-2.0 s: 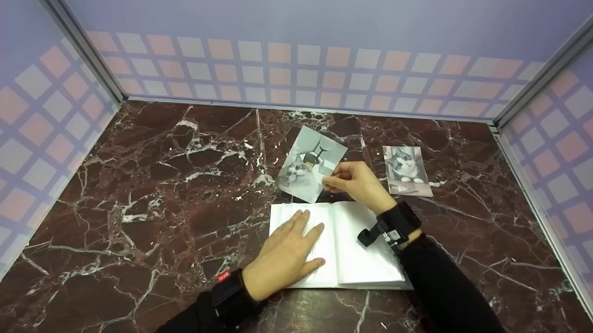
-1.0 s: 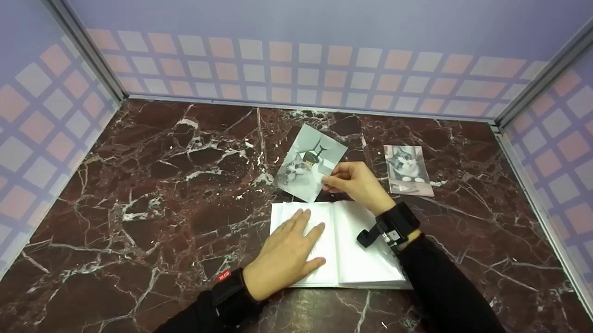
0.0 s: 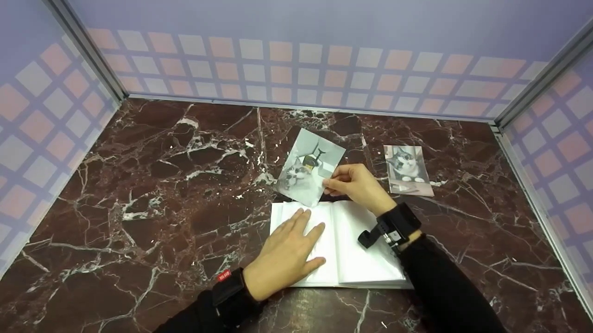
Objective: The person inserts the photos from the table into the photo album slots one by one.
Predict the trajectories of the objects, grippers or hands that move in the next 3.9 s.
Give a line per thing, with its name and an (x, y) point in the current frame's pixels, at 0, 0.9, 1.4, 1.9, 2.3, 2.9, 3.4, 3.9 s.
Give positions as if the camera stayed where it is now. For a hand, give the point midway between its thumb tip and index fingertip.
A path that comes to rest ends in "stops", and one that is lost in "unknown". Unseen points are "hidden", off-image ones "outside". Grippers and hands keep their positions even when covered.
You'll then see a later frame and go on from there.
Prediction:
pale gray photo of a cat wearing a hat: (309, 166) (311, 175) (311, 177) (306, 182) (305, 184) (304, 192) (303, 200) (304, 201)
right hand: (322, 181) (327, 186) (327, 186) (322, 184) (319, 160) (314, 167) (312, 175) (313, 174)

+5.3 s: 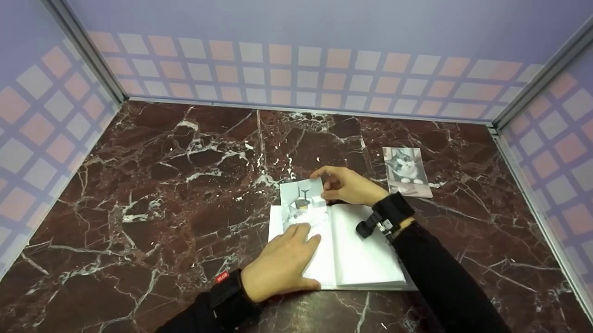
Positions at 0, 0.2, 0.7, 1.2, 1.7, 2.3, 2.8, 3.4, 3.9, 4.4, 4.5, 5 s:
pale gray photo of a cat wearing a hat: (303, 211) (303, 212) (303, 212) (304, 213) (303, 217) (303, 220) (303, 220) (303, 223) (303, 226) stops
left hand: (315, 258) (315, 258) (315, 258) (314, 260) (314, 260) (313, 263) (310, 269) stops
right hand: (313, 185) (312, 186) (312, 185) (312, 183) (312, 188) (312, 191) (312, 190) (312, 191) (313, 194) stops

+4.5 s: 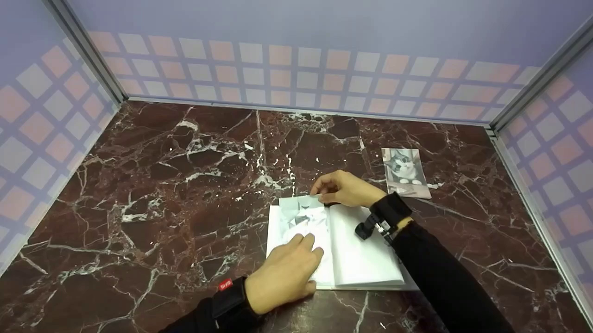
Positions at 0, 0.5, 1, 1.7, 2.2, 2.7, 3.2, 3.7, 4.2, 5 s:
pale gray photo of a cat wearing a hat: (302, 229) (302, 230) (302, 239) (300, 240) (294, 240) (280, 241) stops
pinkish photo of a gray and white cat: (406, 172) (406, 172) (406, 172) (406, 172) (406, 172) (406, 172) (406, 171) (407, 171) (408, 169) (419, 164)
white photo album: (332, 246) (332, 246) (332, 246) (332, 246) (326, 246) (311, 250) stops
left hand: (309, 270) (309, 270) (309, 269) (317, 261) (309, 262) (295, 266) (339, 260) (343, 262) stops
right hand: (313, 195) (311, 197) (311, 203) (312, 201) (353, 175) (398, 166) (411, 172) (412, 172) (416, 173) (428, 169)

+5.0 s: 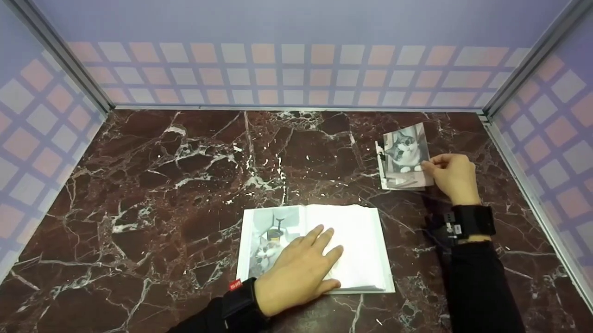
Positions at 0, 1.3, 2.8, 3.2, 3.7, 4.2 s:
pinkish photo of a gray and white cat: (408, 156) (357, 152) (330, 168) (333, 169) stops
right hand: (420, 160) (369, 166) (343, 182) (347, 182) (351, 183) (352, 182)

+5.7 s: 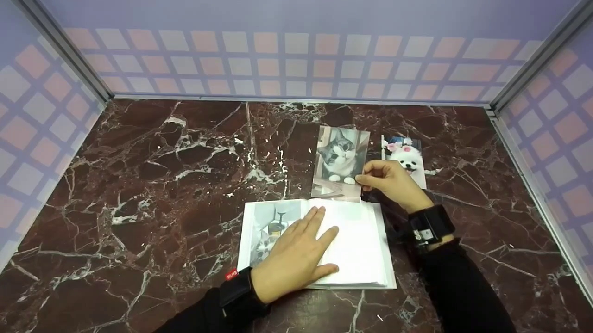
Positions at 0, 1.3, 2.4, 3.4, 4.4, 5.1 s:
pinkish photo of a gray and white cat: (340, 164) (340, 165) (339, 166) (338, 167) (333, 175) (334, 178)

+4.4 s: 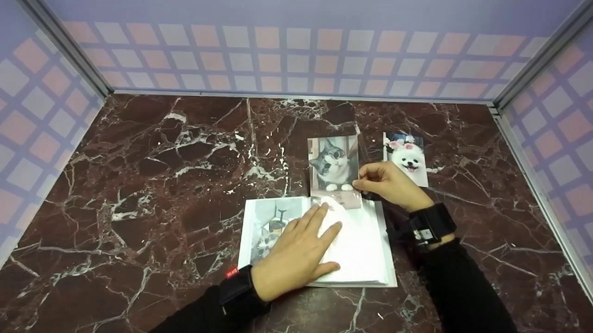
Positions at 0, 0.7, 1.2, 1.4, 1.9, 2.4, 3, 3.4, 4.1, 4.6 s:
pinkish photo of a gray and white cat: (335, 172) (335, 175) (335, 180) (335, 182) (335, 184) (334, 188) (336, 193) (335, 198) (336, 203) (336, 203)
left hand: (336, 240) (336, 240) (334, 239) (334, 239) (334, 239) (334, 239) (334, 239) (335, 241) (335, 242) (336, 257)
right hand: (353, 182) (350, 180) (350, 184) (347, 176) (350, 177) (347, 176) (348, 176) (345, 172) stops

